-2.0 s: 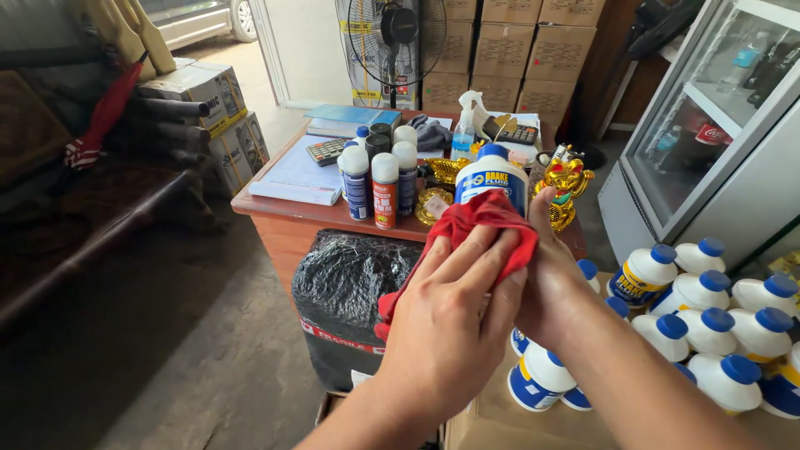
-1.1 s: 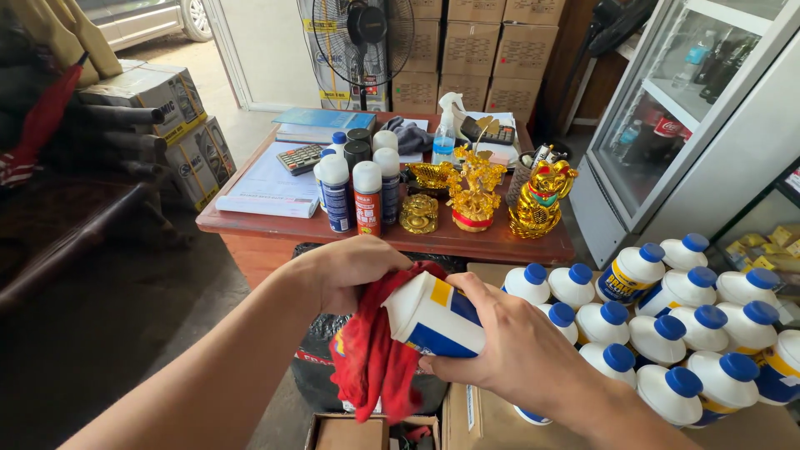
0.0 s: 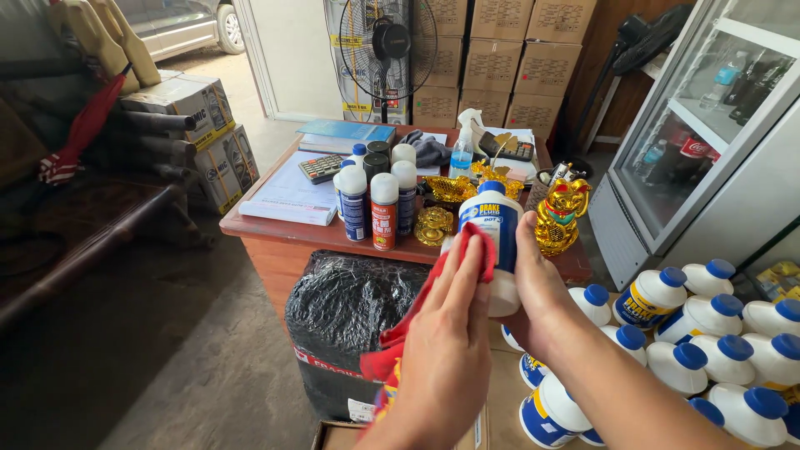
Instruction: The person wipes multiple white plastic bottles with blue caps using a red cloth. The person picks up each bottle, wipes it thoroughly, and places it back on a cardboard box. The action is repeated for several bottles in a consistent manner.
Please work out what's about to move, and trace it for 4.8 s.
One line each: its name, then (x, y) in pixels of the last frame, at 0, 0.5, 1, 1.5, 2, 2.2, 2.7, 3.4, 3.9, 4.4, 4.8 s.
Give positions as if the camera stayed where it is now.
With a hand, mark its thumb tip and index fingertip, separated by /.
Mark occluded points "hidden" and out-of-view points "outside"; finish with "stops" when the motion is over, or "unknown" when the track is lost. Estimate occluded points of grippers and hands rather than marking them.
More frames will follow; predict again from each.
red cloth: (419, 312) (444, 329) (429, 315) (448, 325) (420, 344) (435, 357) (482, 379) (583, 443) outside outside outside
white bottle with blue cap: (490, 244) (476, 280) (475, 285) (508, 284) (507, 303) (509, 294) (523, 285) (624, 313) (768, 428) outside (767, 290)
left hand: (485, 291)/(476, 237) (481, 209)/(458, 199) (452, 194)/(471, 202) (434, 188)/(470, 190) (494, 214)/(501, 236) (470, 209)/(483, 220) (475, 195)/(520, 213) (592, 294)/(596, 302) (607, 366)/(626, 375) (727, 430)/(693, 425) (657, 327)/(657, 291)
right hand: (532, 215)/(481, 237) (481, 243)/(487, 272) (489, 247)/(452, 271) (545, 227)/(459, 287) (482, 320)/(525, 289) (475, 322)/(519, 259) (537, 270)/(506, 271) (672, 258)/(609, 238) outside outside (724, 281)/(772, 243)

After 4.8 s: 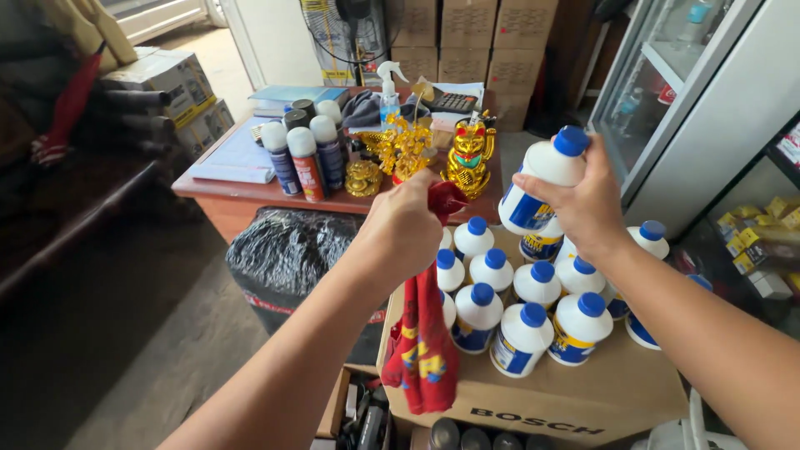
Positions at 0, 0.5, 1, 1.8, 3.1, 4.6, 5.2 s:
red cloth: (425, 325) (443, 261) (480, 202) (639, 150) (441, 226) (439, 296) (453, 255)
white bottle with blue cap: (542, 185) (527, 234) (533, 255) hidden hidden hidden hidden
white bottle with blue cap: (579, 278) (579, 278) (579, 275) (669, 175) (483, 214) (470, 259) (506, 231)
left hand: (427, 212)/(441, 187) (438, 155)/(452, 155) (438, 126)/(482, 129) (679, 162)/(663, 86) (466, 77)/(469, 101) (506, 170)/(455, 180) (526, 116)/(524, 127)
right hand: (517, 182)/(559, 148) (515, 242)/(543, 204) (573, 265)/(580, 250) (665, 169)/(654, 143) (482, 264)/(449, 199) (445, 292)/(453, 248) (491, 228)/(482, 224)

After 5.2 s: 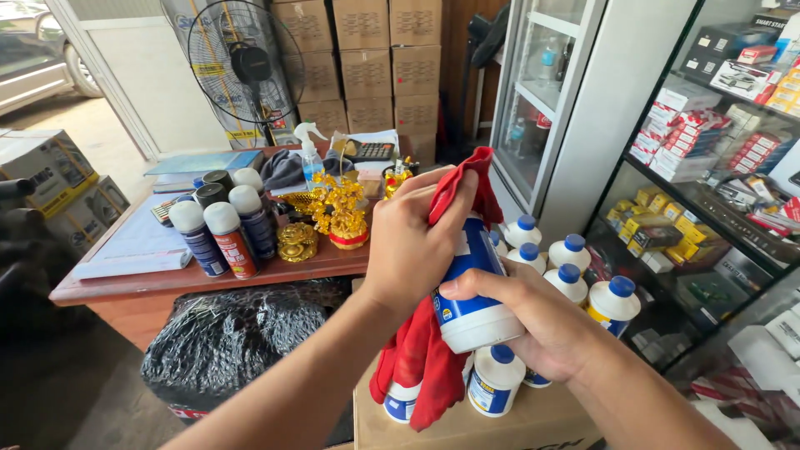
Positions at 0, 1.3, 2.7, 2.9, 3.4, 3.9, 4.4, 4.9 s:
red cloth: (431, 325) (366, 336) (435, 320) (441, 310) (439, 302) (438, 301) (418, 266) (474, 233)
white bottle with blue cap: (469, 281) (412, 298) (485, 281) (493, 274) (493, 265) (504, 267) (507, 307) (503, 277)
left hand: (473, 179)/(471, 187) (362, 218)/(387, 209) (434, 184)/(475, 181) (468, 178)/(493, 185) (482, 183)/(487, 200) (470, 173)/(488, 206) (432, 116)/(437, 152) (470, 244)/(478, 193)
right hand: (458, 285)/(446, 279) (418, 294)/(383, 289) (509, 270)/(462, 279) (516, 254)/(474, 267) (462, 272)/(480, 253) (501, 253)/(476, 263) (479, 319)/(493, 271) (480, 254)/(470, 250)

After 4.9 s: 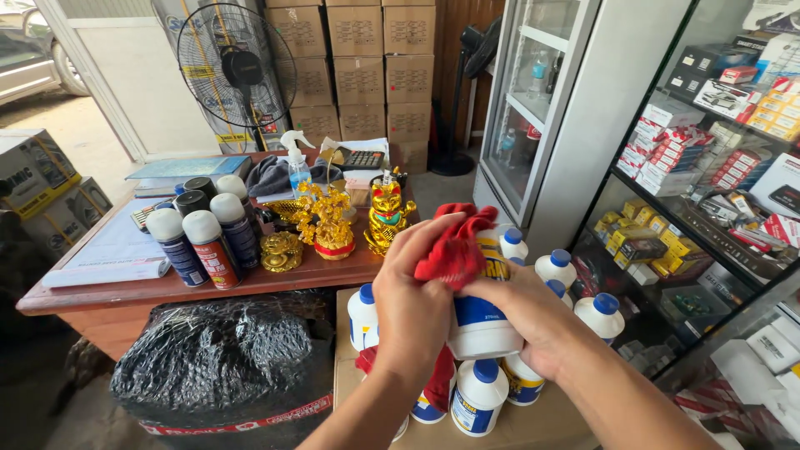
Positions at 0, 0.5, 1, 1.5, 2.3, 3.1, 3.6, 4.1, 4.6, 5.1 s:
red cloth: (450, 256) (410, 331) (407, 313) (599, 259) (766, 427) (747, 439) outside outside outside outside
white bottle with blue cap: (481, 300) (466, 316) (506, 298) (698, 308) outside outside outside outside outside outside
left hand: (446, 267)/(454, 214) (453, 223)/(443, 236) (399, 213)/(410, 220) (645, 255)/(604, 222) (765, 257)/(764, 287) (718, 313)/(727, 322) outside outside outside (773, 271)/(772, 293)
right hand: (457, 276)/(448, 270) (449, 319)/(439, 297) (475, 302)/(473, 280) (661, 233)/(579, 258) outside/(794, 306) outside outside outside outside outside

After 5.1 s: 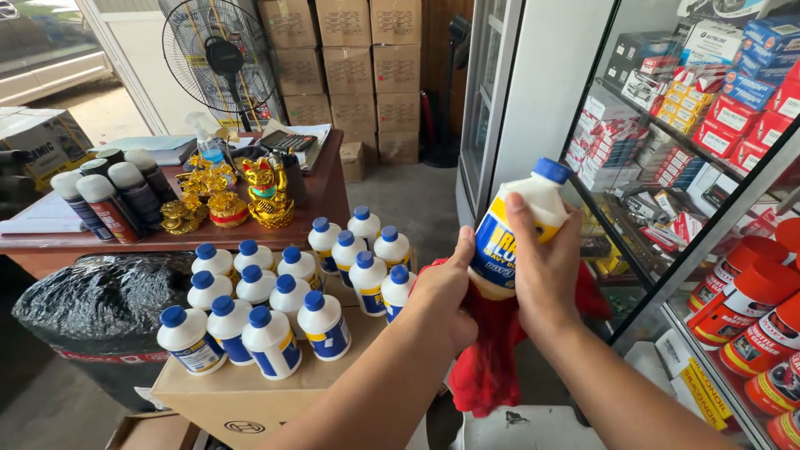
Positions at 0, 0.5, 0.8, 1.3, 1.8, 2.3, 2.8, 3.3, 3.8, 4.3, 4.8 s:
red cloth: (488, 350) (414, 389) (354, 374) (260, 373) (318, 316) (342, 315) (336, 304) (392, 262) (442, 256) (426, 296) (437, 270)
white bottle with blue cap: (518, 231) (407, 274) (358, 329) (329, 346) (354, 348) stops
white bottle with blue cap: (404, 297) (404, 297) (404, 297) (404, 297) (404, 297) (413, 294) (413, 294) (456, 300) (471, 327) (479, 331) (481, 308)
left hand: (465, 231)/(487, 257) (402, 243)/(436, 262) (345, 275)/(359, 303) (262, 280)/(264, 293) (301, 296)/(297, 281) (328, 277)/(332, 256) (315, 248)/(331, 259) (436, 262)/(420, 269) (452, 240)/(471, 244) (451, 246)/(444, 264) (448, 216)/(464, 221)
right hand: (520, 200)/(533, 197) (423, 281)/(457, 234) (386, 330)/(411, 282) (354, 353)/(382, 304) (385, 349)/(389, 316) (411, 325)/(433, 278) (392, 309)/(422, 276) (416, 323)/(445, 265) (460, 295)/(441, 300) (441, 327)/(482, 288) (470, 255)/(450, 289)

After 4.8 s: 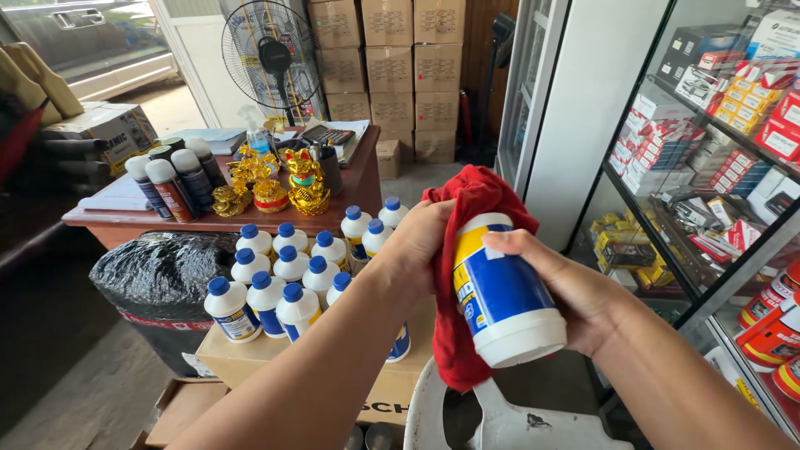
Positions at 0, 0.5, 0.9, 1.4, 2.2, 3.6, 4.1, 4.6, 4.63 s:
red cloth: (462, 250) (451, 290) (465, 266) (496, 262) (525, 312) (515, 327) (517, 337) (524, 340) (523, 340)
white bottle with blue cap: (504, 290) (504, 312) (505, 287) (533, 218) (541, 230) (560, 243) (557, 249) (539, 229) (539, 231)
left hand: (475, 199)/(491, 204) (487, 226)/(496, 236) (470, 203)/(490, 214) (519, 296)/(509, 318) (499, 212)/(512, 207) (525, 248)/(547, 258) (500, 228)/(529, 254) (490, 252)/(519, 253) (487, 255)/(514, 258)
right hand: (495, 234)/(474, 270) (468, 278)/(478, 278) (499, 240)/(482, 265) (545, 195)/(521, 234) (550, 225)/(522, 234) (603, 202)/(575, 212) (552, 205)/(537, 210) (531, 194)/(539, 186) (528, 197)/(537, 190)

